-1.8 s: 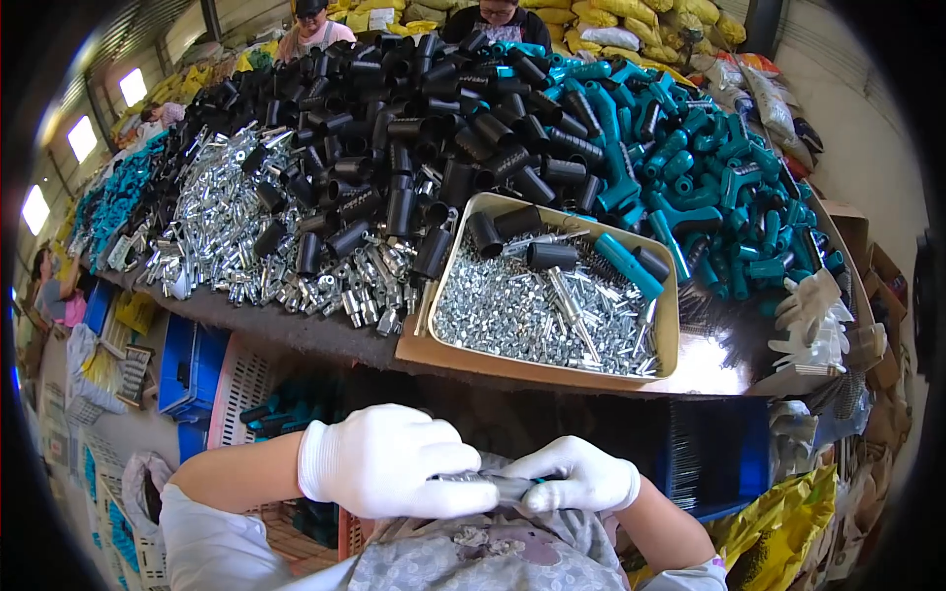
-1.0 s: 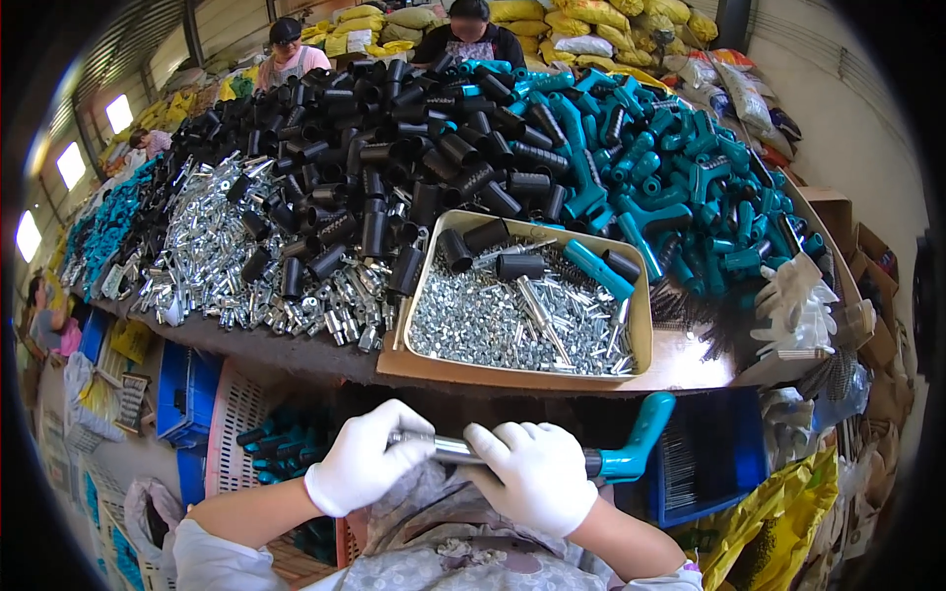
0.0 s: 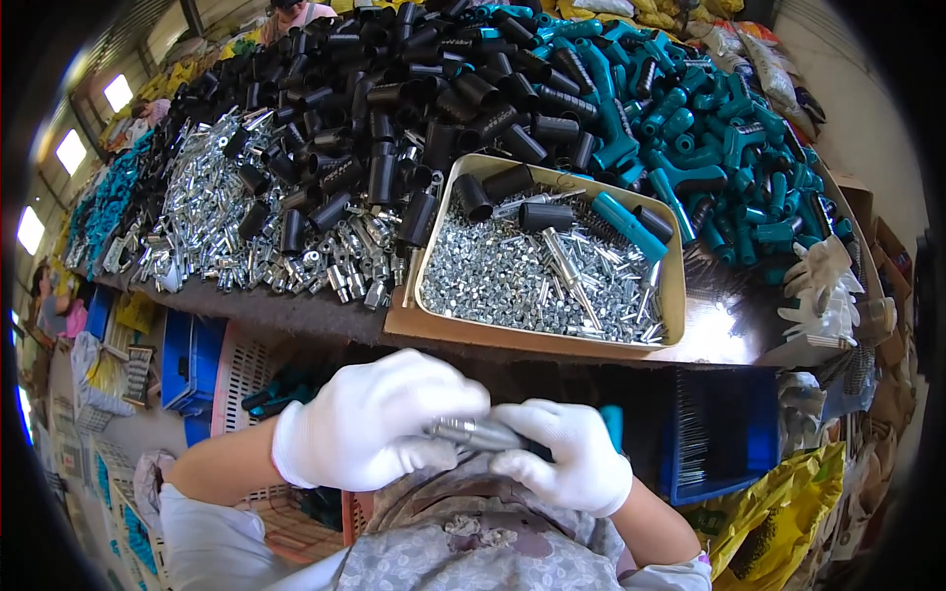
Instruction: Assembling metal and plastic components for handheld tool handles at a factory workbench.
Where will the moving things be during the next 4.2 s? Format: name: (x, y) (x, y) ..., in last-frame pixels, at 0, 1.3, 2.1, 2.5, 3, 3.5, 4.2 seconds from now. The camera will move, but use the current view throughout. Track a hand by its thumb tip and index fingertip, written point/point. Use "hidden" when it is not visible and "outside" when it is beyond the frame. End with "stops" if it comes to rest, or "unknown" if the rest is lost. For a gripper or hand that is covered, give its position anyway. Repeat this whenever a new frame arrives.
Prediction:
teal and black tool handle with metal barrel: (544, 445) (518, 448) (532, 433) (509, 434) (489, 423) (501, 459) (553, 441)
short silver threaded fitting: hidden hidden hidden (289, 282) (381, 366) (419, 440) (432, 412)
left hand: (456, 468)/(475, 420) (207, 274)/(204, 270) (296, 286)/(287, 269) (287, 293)/(282, 280) (387, 378)/(381, 351) (427, 464)/(442, 416) (446, 424)/(446, 406)
right hand: (491, 466)/(490, 422) (470, 429)/(475, 413) (500, 430)/(505, 392) (485, 443)/(488, 420) (456, 438)/(460, 396) (492, 467)/(468, 457) (493, 448)/(496, 415)

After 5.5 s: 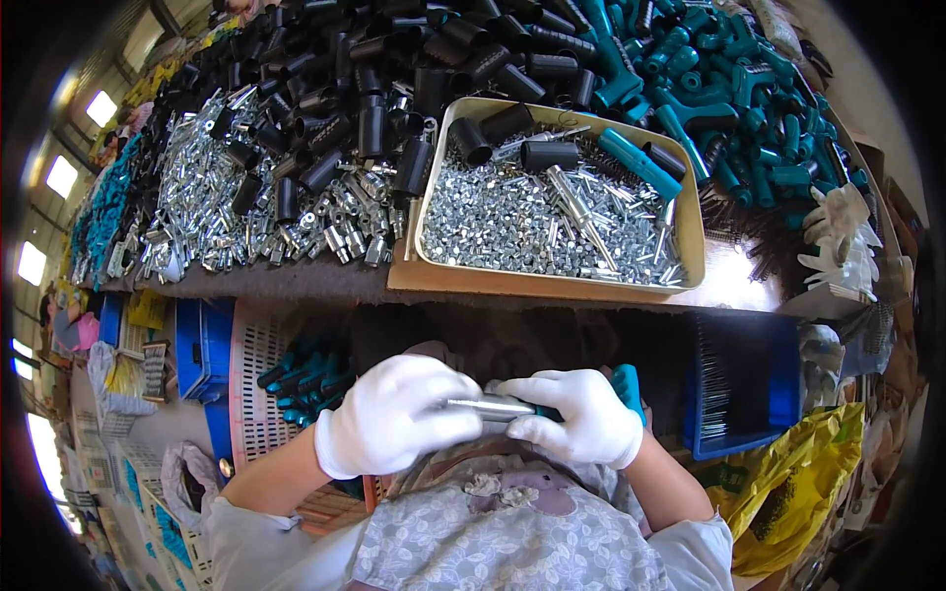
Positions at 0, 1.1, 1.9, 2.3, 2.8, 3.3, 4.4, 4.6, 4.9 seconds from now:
teal and black tool handle with metal barrel: (550, 412) (535, 402) (530, 400) (513, 411) (514, 416) (518, 381) (518, 393) (522, 397) (474, 404)
short silver threaded fitting: (440, 405) (447, 395) (706, 329) hidden hidden hidden hidden hidden hidden
left hand: (457, 435)/(473, 403) (450, 413)/(467, 394) (453, 451)/(468, 384) (490, 436)/(502, 392) (510, 423)/(500, 398) (525, 395)/(511, 377) (527, 390)/(518, 388) (521, 399)/(513, 399) (533, 391)/(525, 387)
right hand: (509, 428)/(503, 388) (507, 423)/(496, 390) (721, 302)/(682, 309) (498, 352)/(500, 344) (498, 359)/(497, 352) (499, 351)/(495, 344) (501, 359)/(505, 352) (498, 366)/(503, 366) (508, 353)/(513, 349)

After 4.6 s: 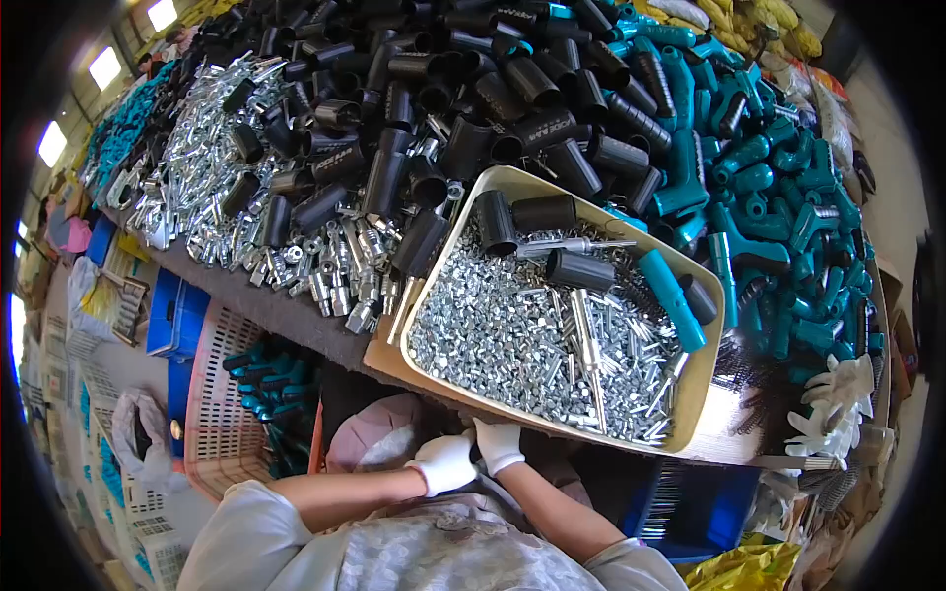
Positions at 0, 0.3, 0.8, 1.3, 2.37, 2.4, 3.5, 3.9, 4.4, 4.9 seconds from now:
teal and black tool handle with metal barrel: (475, 455) (426, 455) (319, 445) (196, 416) hidden hidden hidden hidden hidden hidden
stepped steel piston rod: (588, 353) (588, 353) (588, 353) (588, 353) (588, 353) (588, 353) (481, 375) (468, 299) (453, 357) (472, 372)
left hand: (473, 459)/(465, 455) (487, 455)/(480, 447) (487, 456)/(483, 438) (191, 459)/(191, 441) (291, 393)/(297, 375) (296, 392)/(304, 372) (493, 370)/(521, 344) (473, 309)/(485, 290) (456, 375)/(481, 348) (483, 394)/(500, 366)
right hand: (459, 417)/(464, 417) (472, 409)/(478, 404) (492, 398)/(492, 390) (535, 426)/(525, 419) (487, 461)/(472, 447) (493, 462)/(478, 446) (491, 403)/(504, 378) (516, 374)/(538, 312) (478, 183)/(464, 157) (557, 147)/(556, 107)

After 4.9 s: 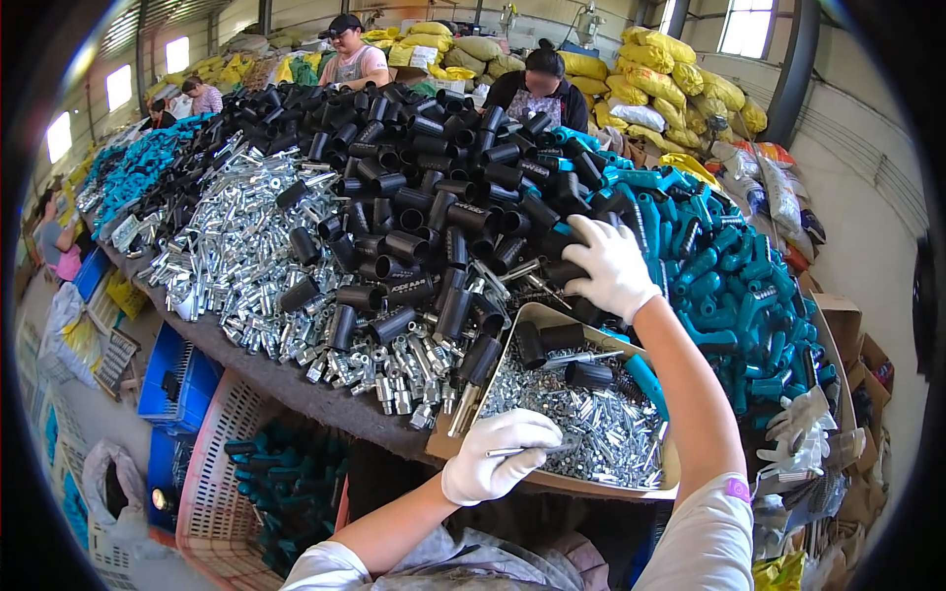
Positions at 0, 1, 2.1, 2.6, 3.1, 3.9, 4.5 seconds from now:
stepped steel piston rod: (529, 449) (517, 459) (519, 463) (502, 425) (510, 516) hidden hidden
slotted steel barrel tube: hidden hidden hidden (596, 307) (531, 520) (476, 519) (502, 499)
left hand: (548, 458)/(554, 441) (553, 463)/(558, 446) (556, 464)/(561, 447) (506, 436)/(520, 416) (541, 541)/(553, 504) (496, 543)/(494, 479) (468, 493)/(458, 441)
right hand: (570, 285)/(571, 255) (608, 262)/(606, 249) (578, 263)/(579, 265) (605, 310)/(616, 296) (521, 544)/(531, 502) (619, 324)/(628, 321) (607, 520)/(611, 498)

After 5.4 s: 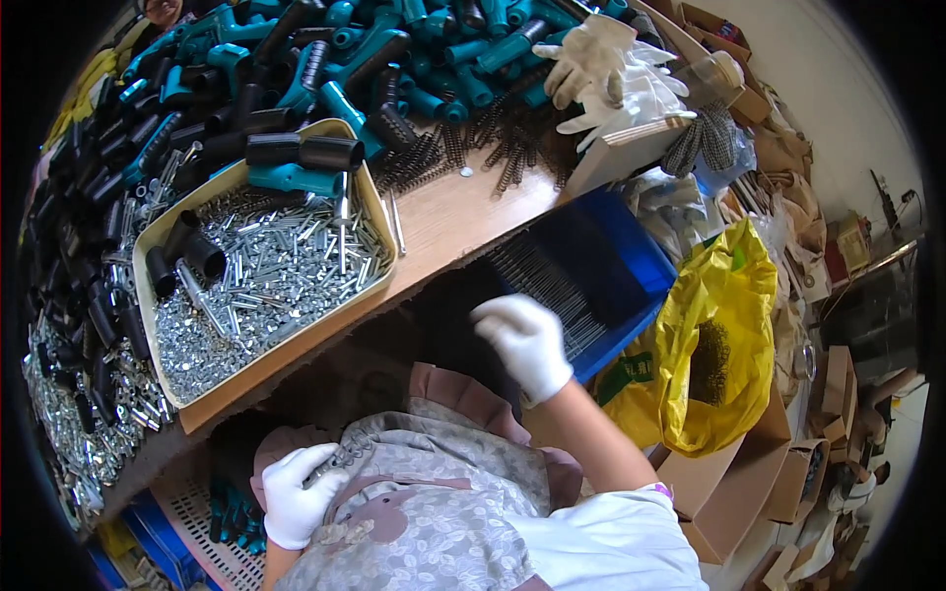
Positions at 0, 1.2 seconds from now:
slotted steel barrel tube: (334, 461) (335, 437)
left hand: (344, 477)/(332, 449) (342, 453)/(327, 433)
right hand: (486, 337)/(483, 324) (555, 381)/(559, 359)

